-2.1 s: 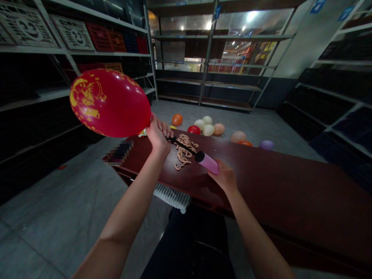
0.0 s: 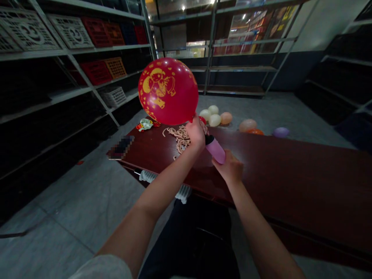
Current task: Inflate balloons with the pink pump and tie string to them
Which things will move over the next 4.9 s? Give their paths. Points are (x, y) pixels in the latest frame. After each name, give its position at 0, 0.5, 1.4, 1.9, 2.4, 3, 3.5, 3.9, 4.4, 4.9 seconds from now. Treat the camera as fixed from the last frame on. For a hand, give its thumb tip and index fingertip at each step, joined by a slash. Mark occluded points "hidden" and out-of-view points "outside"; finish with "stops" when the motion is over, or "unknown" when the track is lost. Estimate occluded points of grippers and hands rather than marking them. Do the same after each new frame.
red balloon with yellow print: (168, 91) (162, 83) (148, 66) (158, 108) (106, 111) (150, 80) (143, 127) (92, 119) (150, 79) (160, 102)
pink hand pump: (213, 146) (198, 153) (210, 147) (200, 152) (193, 157) (210, 147) (199, 153) (194, 155) (211, 146) (202, 150)
right hand: (215, 157)/(221, 152) (207, 161)/(212, 159) (211, 158)/(217, 155) (207, 161)/(212, 158) (203, 164)/(207, 160) (211, 157)/(217, 154) (207, 161)/(211, 158) (203, 163)/(206, 159) (211, 155)/(217, 152) (208, 159)/(214, 157)

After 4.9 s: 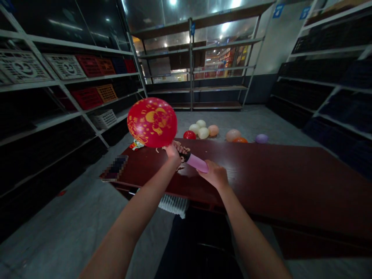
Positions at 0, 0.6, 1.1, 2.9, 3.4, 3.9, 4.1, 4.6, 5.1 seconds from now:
red balloon with yellow print: (152, 122) (91, 137) hidden (144, 132) (104, 139) (108, 103) (152, 101) (144, 126) (101, 133)
pink hand pump: (194, 160) (189, 165) (200, 158) (192, 160) (187, 164) (196, 159) (200, 157) (192, 160) (187, 164)
left hand: (174, 140)/(172, 148) (135, 131)/(137, 143) unknown

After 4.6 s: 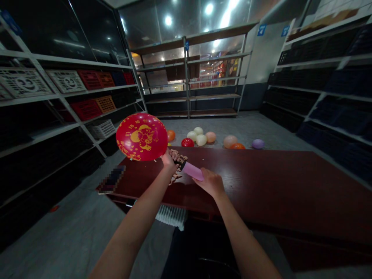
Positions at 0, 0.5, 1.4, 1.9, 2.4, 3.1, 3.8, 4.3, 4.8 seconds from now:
red balloon with yellow print: (142, 137) (99, 146) (145, 131) (112, 159) (103, 121) (134, 146) (95, 129) (154, 118) (155, 119)
pink hand pump: (189, 169) (185, 173) (193, 166) (185, 174) (193, 167) (186, 174) (191, 168) (196, 164) (188, 174)
left hand: (170, 147)/(169, 155) (137, 145)/(138, 154) (175, 139)/(176, 150) (142, 152)/(142, 159) (152, 126)/(157, 140) (162, 157)/(160, 162) (144, 129)/(148, 141) (182, 138)/(182, 147) unknown

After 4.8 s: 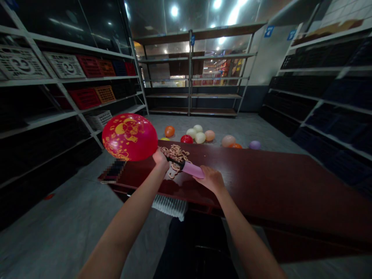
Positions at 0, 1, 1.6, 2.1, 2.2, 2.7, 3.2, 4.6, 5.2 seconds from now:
red balloon with yellow print: (162, 112) (163, 116) (121, 135) (103, 108) (117, 93) (153, 119) (119, 140) (135, 134) (93, 139)
pink hand pump: (189, 168) (202, 160) (190, 167) (194, 163) (195, 161) (196, 161) (189, 167) (191, 165) (188, 168)

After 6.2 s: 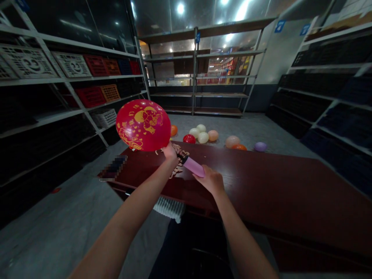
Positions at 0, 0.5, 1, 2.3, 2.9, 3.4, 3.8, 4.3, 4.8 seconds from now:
red balloon with yellow print: (144, 126) (94, 141) (115, 117) hidden (220, 120) (200, 126) (205, 126) (207, 119) (206, 124)
pink hand pump: (191, 164) (183, 171) (193, 163) (204, 175) (197, 170) stops
left hand: (172, 141)/(171, 147) (136, 140)/(136, 148) (160, 125)/(165, 138) unknown
right hand: (195, 173)/(201, 171) (193, 177)/(197, 173) (197, 172)/(203, 169) (193, 176)/(192, 168) (203, 149)/(196, 138) (204, 149)/(202, 150) (205, 147)/(205, 148) (202, 141)/(203, 141) (203, 141)/(203, 141)

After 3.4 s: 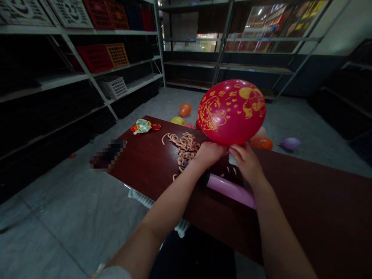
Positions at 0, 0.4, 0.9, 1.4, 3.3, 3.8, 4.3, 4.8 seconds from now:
red balloon with yellow print: (231, 112) (241, 113) (252, 101) (246, 110) (239, 109) (228, 114) (223, 114) (232, 118)
short piece of beige string: hidden hidden hidden hidden (244, 137) (240, 129) (243, 130) (248, 136)
left hand: (229, 149)/(222, 152) (233, 152)/(228, 152) (199, 145)/(202, 142) (206, 148)/(204, 148) (248, 140)/(248, 136) (234, 144)/(239, 132) (236, 137)/(241, 135) (236, 142)/(242, 142)
right hand: (231, 149)/(227, 147) (234, 146)/(232, 146) (234, 138)/(232, 136) (234, 138)/(232, 137) (228, 140)/(225, 137) (231, 143)/(231, 137) (245, 135)/(230, 132) (251, 134)/(244, 139)

